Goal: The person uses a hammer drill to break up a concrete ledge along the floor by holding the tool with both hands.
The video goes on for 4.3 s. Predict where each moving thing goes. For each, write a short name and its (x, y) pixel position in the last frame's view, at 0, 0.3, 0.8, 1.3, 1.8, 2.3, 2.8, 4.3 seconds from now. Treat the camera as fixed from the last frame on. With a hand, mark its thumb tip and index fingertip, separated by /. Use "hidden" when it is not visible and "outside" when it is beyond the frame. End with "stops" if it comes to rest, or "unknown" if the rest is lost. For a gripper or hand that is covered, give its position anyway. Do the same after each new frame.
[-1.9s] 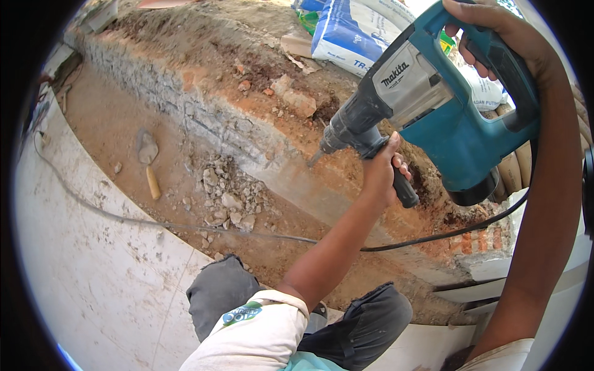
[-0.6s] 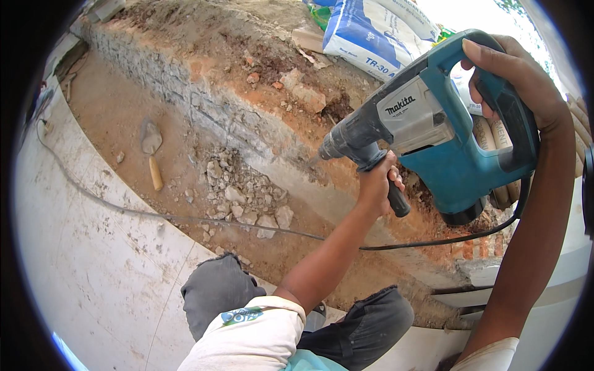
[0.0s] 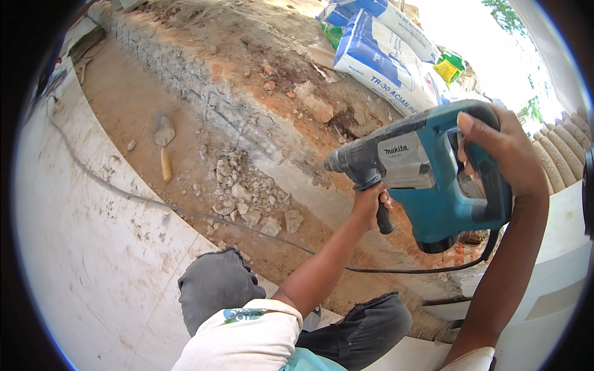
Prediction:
teal Makita hammer drill: (422, 167) (419, 199) (403, 183) (409, 193) (400, 191) (388, 179) (369, 176) (369, 165)
left hand: (384, 183)/(381, 187) (378, 204)/(374, 206) (366, 195)/(366, 197) (370, 199)/(369, 204) (367, 198)/(368, 200) (363, 179)/(373, 174) (357, 196)/(371, 172) (362, 185)/(368, 165)
right hand: (457, 118)/(455, 126) (472, 179)/(468, 172) (444, 157)/(447, 157) (457, 176)/(457, 169) (439, 178)/(444, 168) (405, 141)/(418, 131) (366, 149)/(387, 135) (360, 134)/(375, 122)

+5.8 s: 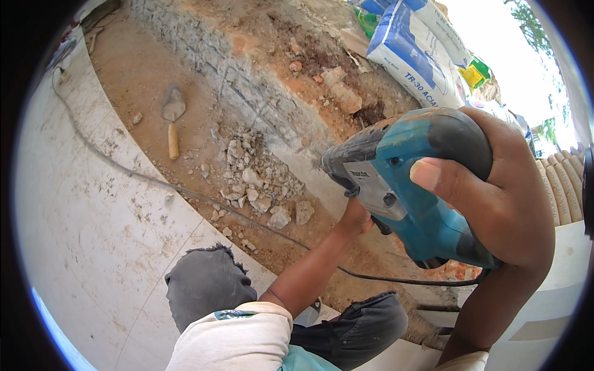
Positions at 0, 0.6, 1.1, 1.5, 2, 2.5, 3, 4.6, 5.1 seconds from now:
teal Makita hammer drill: (397, 178) (409, 156) (412, 149) (414, 155) (416, 154) (428, 156) (428, 171) (434, 210) (437, 214)
left hand: (384, 184)/(391, 170) (382, 171)/(386, 168) (380, 173)/(381, 175) (382, 179)/(381, 181) (381, 174)/(381, 175) (387, 175)/(385, 179) (386, 184)/(384, 188) (394, 207)/(385, 212) (393, 214)/(387, 216)
right hand: (424, 170)/(430, 142) (433, 112)/(441, 112) (437, 94)/(448, 98) (446, 105)/(452, 110) (445, 103)/(453, 108) (463, 109)/(463, 121) (473, 130)/(471, 144) (492, 194)/(482, 197) (489, 200)/(480, 208)

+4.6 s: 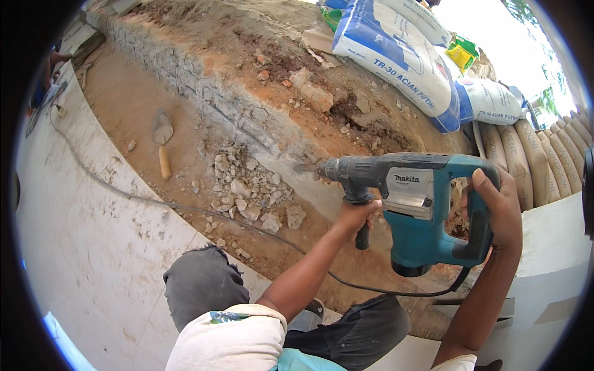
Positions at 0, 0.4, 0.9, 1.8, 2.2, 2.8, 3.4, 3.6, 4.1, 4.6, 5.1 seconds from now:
teal Makita hammer drill: (420, 197) (426, 201) (410, 233) (399, 249) (386, 256) (367, 253) (365, 258) (375, 264) (381, 263) (384, 253) (384, 220)
left hand: (382, 201)/(372, 207) (383, 208)/(377, 210) (371, 227)/(364, 228) (362, 233)/(352, 233) (352, 246)/(350, 239) (338, 243)/(336, 235) (338, 242)/(333, 235) (348, 243)/(342, 239) (358, 242)/(354, 237) (364, 227)/(363, 223) (367, 208)/(371, 192)
right hand: (477, 167)/(469, 173) (480, 176)/(473, 188) (467, 235)/(453, 231) (449, 258)/(436, 255) (437, 281)/(428, 270) (410, 287)/(412, 278) (407, 304)/(407, 292) (423, 332)/(424, 305) (413, 342)/(430, 312) (387, 351)/(435, 295) (386, 301)/(478, 200)

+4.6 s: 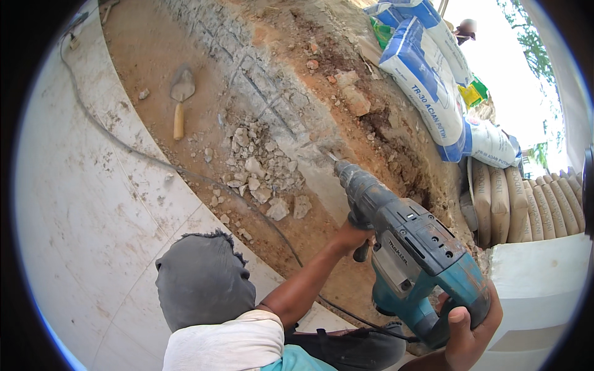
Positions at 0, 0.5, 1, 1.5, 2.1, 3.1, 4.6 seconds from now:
teal Makita hammer drill: (410, 250) (417, 223) (411, 215) (405, 193) (399, 166) (380, 181) (383, 252)
left hand: (377, 228)/(376, 224) (385, 211)/(387, 198) (381, 199)/(384, 189) (383, 190)/(386, 182) (380, 170)/(384, 164) (380, 185)/(382, 166) (359, 229)/(357, 214)
right hand: (458, 307)/(463, 279) (477, 264)/(499, 219) (448, 253)/(489, 202) (433, 238)/(478, 168) (415, 149)/(446, 102) (389, 191)/(417, 171) (414, 303)/(423, 286)

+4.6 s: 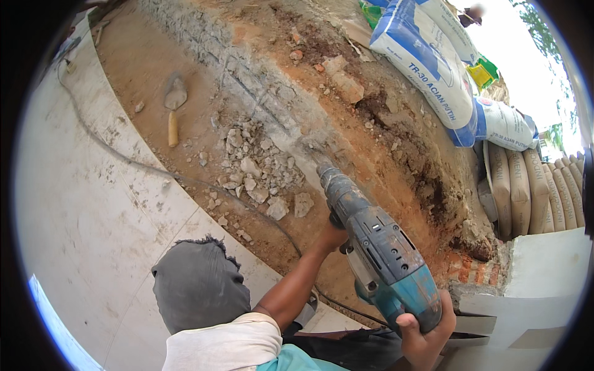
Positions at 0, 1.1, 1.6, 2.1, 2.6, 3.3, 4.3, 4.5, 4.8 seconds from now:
teal Makita hammer drill: (381, 252) (364, 248) (362, 226) (352, 190) (350, 207) (372, 228) (227, 189) (237, 181) (257, 175)
left hand: (360, 227)/(357, 210) (340, 224)/(341, 210) (346, 214)/(347, 201) (344, 187)/(350, 176) (334, 204)/(335, 195) (350, 204)/(347, 190) unknown
right hand: (401, 320)/(421, 296) (380, 304)/(397, 288) (361, 284)/(405, 261) (351, 192)/(390, 188) (356, 215)/(379, 216) (394, 294)/(418, 270) (222, 262)/(269, 217) (242, 251)/(282, 205) (254, 234)/(318, 199)

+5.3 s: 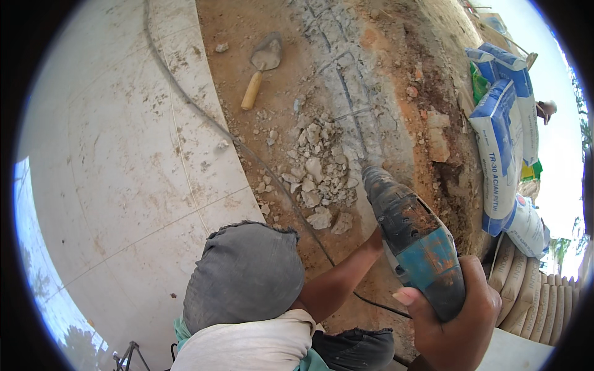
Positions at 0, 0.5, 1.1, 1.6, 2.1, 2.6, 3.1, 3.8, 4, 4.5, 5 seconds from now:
teal Makita hammer drill: (410, 232) (429, 199) (429, 179) (428, 179) (432, 207) (392, 252) (390, 281) (396, 263) (397, 266) (392, 258) (384, 248)
right hand: (403, 289)/(449, 277) (440, 216)/(485, 177) (446, 155)/(468, 145) (453, 149)/(468, 144) (470, 200)/(473, 201) (432, 287)/(426, 289) (427, 332)/(422, 324) (419, 311)/(424, 310) (422, 316)/(428, 313) (414, 304)/(418, 302) (416, 290)/(417, 290)

